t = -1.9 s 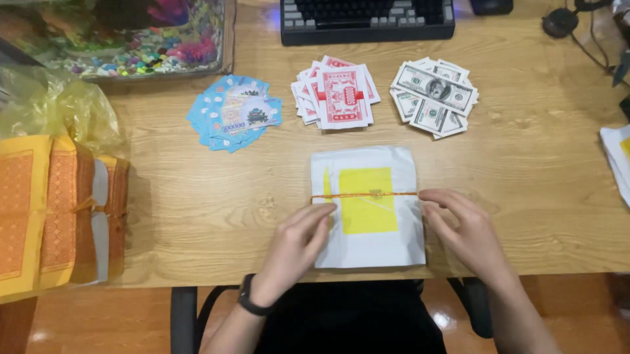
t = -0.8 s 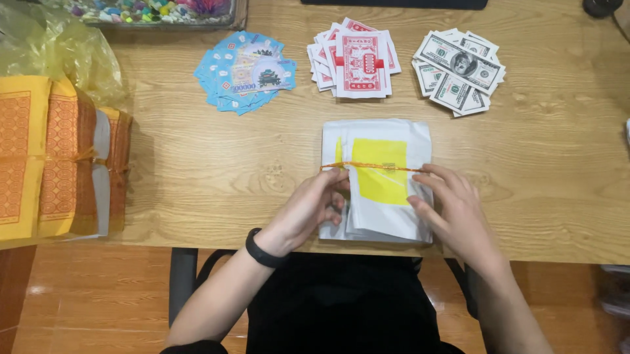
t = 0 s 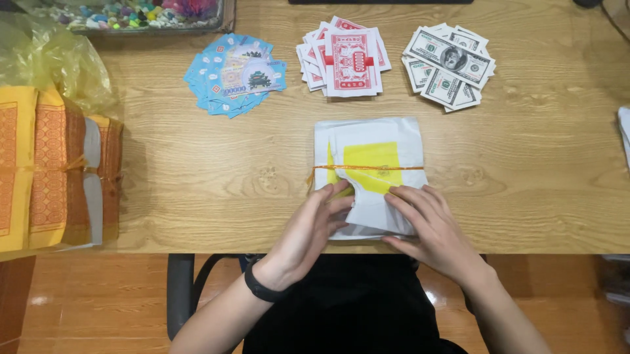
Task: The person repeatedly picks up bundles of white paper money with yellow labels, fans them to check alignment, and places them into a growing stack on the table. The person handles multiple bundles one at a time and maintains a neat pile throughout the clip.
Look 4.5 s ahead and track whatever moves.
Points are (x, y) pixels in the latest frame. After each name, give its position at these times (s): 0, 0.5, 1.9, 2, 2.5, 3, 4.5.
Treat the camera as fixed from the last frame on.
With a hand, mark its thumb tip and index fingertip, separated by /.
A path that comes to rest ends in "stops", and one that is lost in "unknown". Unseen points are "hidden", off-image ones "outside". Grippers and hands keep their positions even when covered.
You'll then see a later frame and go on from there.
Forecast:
string-tied bundle of white and yellow paper: (370, 175) (370, 175) (367, 188) (366, 189) (364, 182) (415, 192) (412, 192)
sheaf of white paper with yellow square: (379, 182) (380, 180) (344, 214) (341, 213) (337, 219) (310, 240) (369, 181)
left hand: (331, 185)/(349, 180) (335, 172)/(346, 148) (330, 226)/(332, 224) (325, 225)/(329, 221) (320, 232)/(326, 225) (279, 240)/(291, 227) (374, 186)/(365, 142)
right hand: (387, 239)/(385, 194) (406, 208)/(401, 175) (400, 201)/(404, 198) (404, 206)/(407, 201) (407, 201)/(410, 197) (457, 178)/(465, 175) (377, 167)/(378, 136)

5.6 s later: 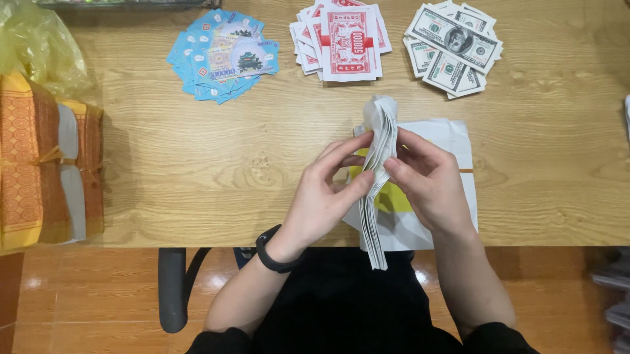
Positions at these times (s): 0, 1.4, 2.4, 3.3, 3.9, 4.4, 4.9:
sheaf of white paper with yellow square: (377, 177) (380, 180) (381, 178) (382, 152) (243, 190) (188, 189) (197, 190)
sheaf of white paper with yellow square: hidden hidden hidden (218, 183) (212, 129) stops
left hand: (373, 176)/(371, 134) (366, 172)/(370, 138) (379, 186)/(371, 140) (189, 163)/(188, 138) (230, 191)/(238, 175) (148, 162)/(146, 156) (147, 174)/(121, 153)
right hand: (382, 160)/(382, 125) (388, 159)/(387, 127) (392, 160)/(386, 127) (443, 140)/(436, 118) (285, 157)/(269, 143) (253, 173)/(257, 143) (259, 173)/(264, 136)

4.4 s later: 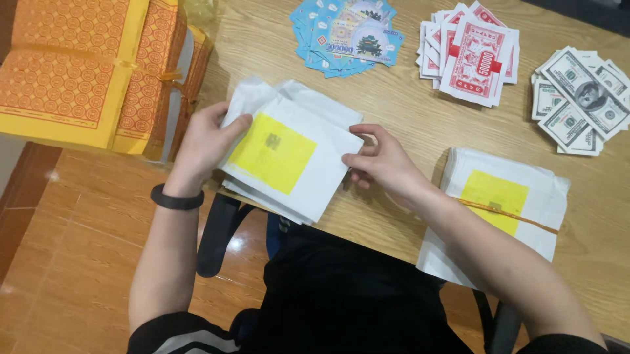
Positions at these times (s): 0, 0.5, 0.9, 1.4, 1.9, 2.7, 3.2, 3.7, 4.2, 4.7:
sheaf of white paper with yellow square: (276, 153) (284, 157) (288, 159) stops
sheaf of white paper with yellow square: hidden hidden hidden hidden hidden (525, 246) (583, 227) (521, 185) (544, 178) (540, 201)
left hand: (251, 115)/(247, 108) (244, 126)/(228, 97) (308, 149)/(314, 118) (326, 151)/(327, 113) (493, 292)/(523, 265) (519, 274)/(524, 267) (526, 251)/(542, 213) (526, 216)/(525, 152) (519, 250)/(548, 171) (524, 233)/(548, 182)
right hand: (345, 161)/(353, 132) (350, 163)/(364, 128) (322, 182)/(317, 162) (428, 186)/(422, 163) (584, 290)/(568, 267) (536, 280)/(568, 244) (612, 231)/outside (520, 219)/(528, 189) (499, 206)/(508, 194) (533, 211)/(520, 190)

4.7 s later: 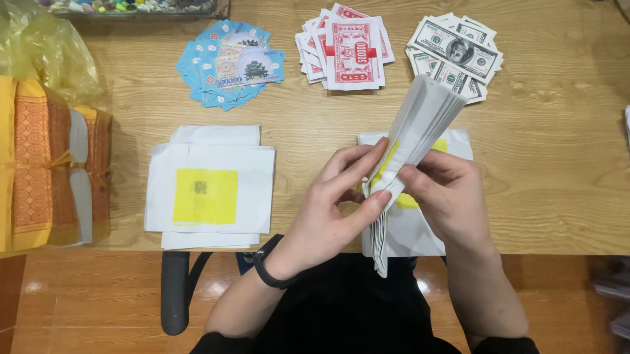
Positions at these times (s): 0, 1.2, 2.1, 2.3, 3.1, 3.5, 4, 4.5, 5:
sheaf of white paper with yellow square: (399, 162) (403, 167) (383, 178) (368, 191) (406, 182) (330, 248) (204, 179) (209, 180) (204, 173)
sheaf of white paper with yellow square: hidden hidden hidden hidden (218, 182) (204, 125) stops
left hand: (385, 196)/(387, 146) (367, 172)/(390, 147) (374, 196)/(373, 156) (330, 213)/(343, 177) (172, 158)/(164, 139) (283, 233)/(300, 196) (146, 159)/(145, 152) (156, 170)/(140, 156) (245, 191)/(236, 162)
right hand: (403, 172)/(393, 157) (409, 170)/(403, 158) (385, 192)/(385, 182) (371, 209)/(373, 199) (451, 166)/(439, 150) (340, 213)/(342, 218) (268, 171)/(267, 135) (268, 167)/(260, 136) (330, 110)/(319, 105)

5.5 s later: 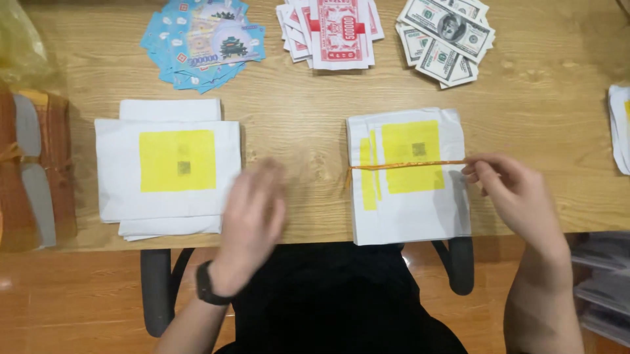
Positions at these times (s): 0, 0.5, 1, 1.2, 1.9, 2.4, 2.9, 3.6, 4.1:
sheaf of white paper with yellow square: hidden hidden (416, 187) (421, 184) (419, 182) (421, 185) (426, 212) (419, 167) (390, 164)
left hand: (280, 195)/(284, 171) (370, 233)/(369, 205) (378, 190)/(402, 194) (390, 217)/(403, 205) (405, 217)/(400, 212) (412, 201)/(425, 168) (422, 250)/(428, 200) (368, 141)/(346, 116) (382, 176)/(386, 137)
right hand: (478, 165)/(466, 162) (414, 223)/(407, 215) (414, 225)/(413, 197) (424, 207)/(425, 191) (428, 201)/(426, 187) (428, 222)/(427, 184) (446, 252)/(437, 239) (456, 174)/(459, 149) (387, 173)/(403, 115)

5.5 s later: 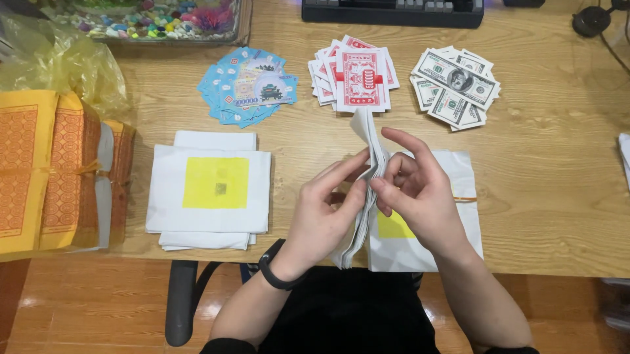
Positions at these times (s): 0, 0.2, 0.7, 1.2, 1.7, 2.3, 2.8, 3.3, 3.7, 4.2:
sheaf of white paper with yellow square: (365, 187) (371, 189) (373, 191) (365, 190) (366, 187) (371, 175) (419, 207) (452, 212) (456, 210) (375, 237)
sheaf of white paper with yellow square: hidden hidden hidden hidden hidden hidden (259, 188) (214, 186) (216, 183) (189, 193)
left hand: (362, 183)/(370, 152) (366, 183)/(374, 147) (382, 202)/(375, 148) (355, 185)/(367, 148) (375, 193)/(372, 146) (366, 192)/(379, 153) (236, 181)/(222, 142) (170, 184)/(162, 152) (169, 179)/(160, 147) (314, 237)/(298, 170)
right hand: (374, 184)/(386, 130) (382, 182)/(387, 135) (387, 182)/(385, 137) (386, 181)/(381, 137) (387, 181)/(384, 136) (381, 183)/(385, 134) (457, 188)/(457, 153) (490, 196)/(493, 167) (497, 193)/(497, 166) (378, 212)/(364, 198)

